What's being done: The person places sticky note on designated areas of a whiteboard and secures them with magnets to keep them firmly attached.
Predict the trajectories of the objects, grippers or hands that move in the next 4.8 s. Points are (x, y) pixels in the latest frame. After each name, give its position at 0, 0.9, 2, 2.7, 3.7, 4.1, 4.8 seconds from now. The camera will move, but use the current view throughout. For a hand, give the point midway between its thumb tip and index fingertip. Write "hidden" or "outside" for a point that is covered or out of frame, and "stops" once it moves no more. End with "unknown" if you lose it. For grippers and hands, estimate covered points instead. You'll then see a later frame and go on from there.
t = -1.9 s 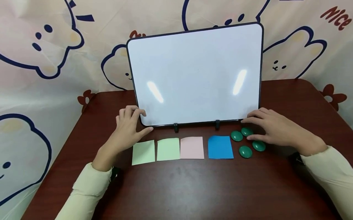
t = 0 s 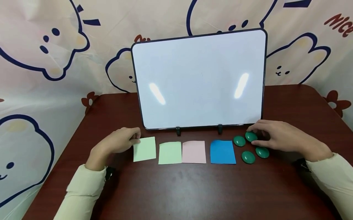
light green sticky note: (145, 149) (152, 134) (159, 118) (163, 114) stops
round green magnet: (251, 136) (250, 136) (250, 136) (243, 132) (222, 133) (218, 132) (207, 135)
left hand: (136, 142) (140, 128) (147, 111) (151, 107) stops
right hand: (247, 139) (246, 139) (245, 139) (240, 135) (219, 135) (214, 134) (203, 138)

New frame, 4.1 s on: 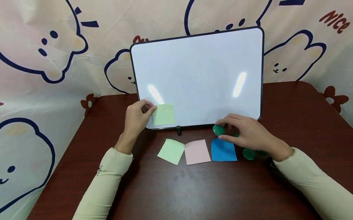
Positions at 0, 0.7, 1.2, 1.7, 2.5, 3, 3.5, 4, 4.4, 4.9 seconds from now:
round green magnet: (218, 130) (207, 133) (200, 135) (193, 136) (183, 131) (183, 126) (176, 117) (161, 105) (157, 105) (161, 105)
right hand: (215, 132) (204, 136) (196, 138) (189, 140) (179, 135) (179, 129) (171, 119) (156, 107) (154, 106) (158, 106)

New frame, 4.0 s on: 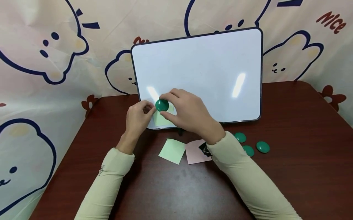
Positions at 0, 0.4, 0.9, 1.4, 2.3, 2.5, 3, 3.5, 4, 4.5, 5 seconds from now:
left hand: (151, 108) (151, 107) (151, 108) (151, 107) (151, 108) (151, 108) (151, 108) (151, 108) (153, 114) (164, 135) (165, 142)
right hand: (157, 107) (155, 106) (158, 106) (159, 107) (161, 107) (164, 107) (184, 111) (199, 119) (219, 130) (241, 143) (252, 150)

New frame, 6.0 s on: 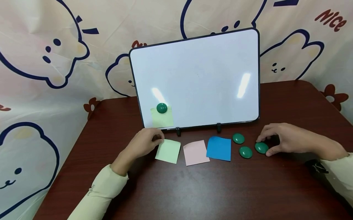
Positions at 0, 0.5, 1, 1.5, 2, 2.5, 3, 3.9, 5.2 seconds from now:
light green sticky note: (168, 151) (169, 145) (169, 139) (169, 137) (172, 134) (177, 131) (178, 125) (184, 117) (186, 115)
round green magnet: (262, 147) (259, 143) (257, 139) (253, 136) (247, 132) (245, 131) (244, 132) (243, 131) (238, 130)
left hand: (160, 142) (159, 137) (157, 131) (157, 129) (160, 126) (163, 122) (164, 118) (171, 109) (173, 107)
right hand: (256, 150) (255, 145) (253, 142) (250, 138) (244, 133) (242, 133) (240, 134) (239, 134) (235, 132)

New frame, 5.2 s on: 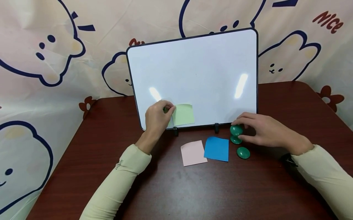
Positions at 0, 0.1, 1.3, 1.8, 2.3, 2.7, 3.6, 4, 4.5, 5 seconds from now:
round green magnet: (236, 130) (235, 130) (224, 127) (217, 128) (214, 129) (209, 132) (199, 135) (196, 135) (191, 130) (177, 118)
right hand: (233, 132) (232, 132) (221, 130) (213, 131) (209, 132) (205, 134) (194, 138) (192, 138) (187, 132) (172, 120)

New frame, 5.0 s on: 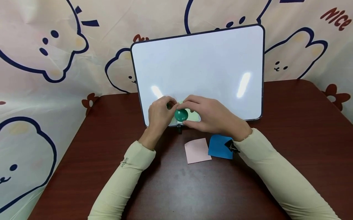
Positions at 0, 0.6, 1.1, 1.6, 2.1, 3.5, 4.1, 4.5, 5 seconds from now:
round green magnet: (181, 115) (184, 108) (187, 104) stops
left hand: (174, 104) (174, 104) (173, 103) (173, 103) (173, 103) (173, 103) (173, 103) (180, 118) (181, 142)
right hand: (177, 117) (180, 110) (183, 107) (182, 105) (181, 105) (201, 112) (216, 125) (223, 132) (234, 135)

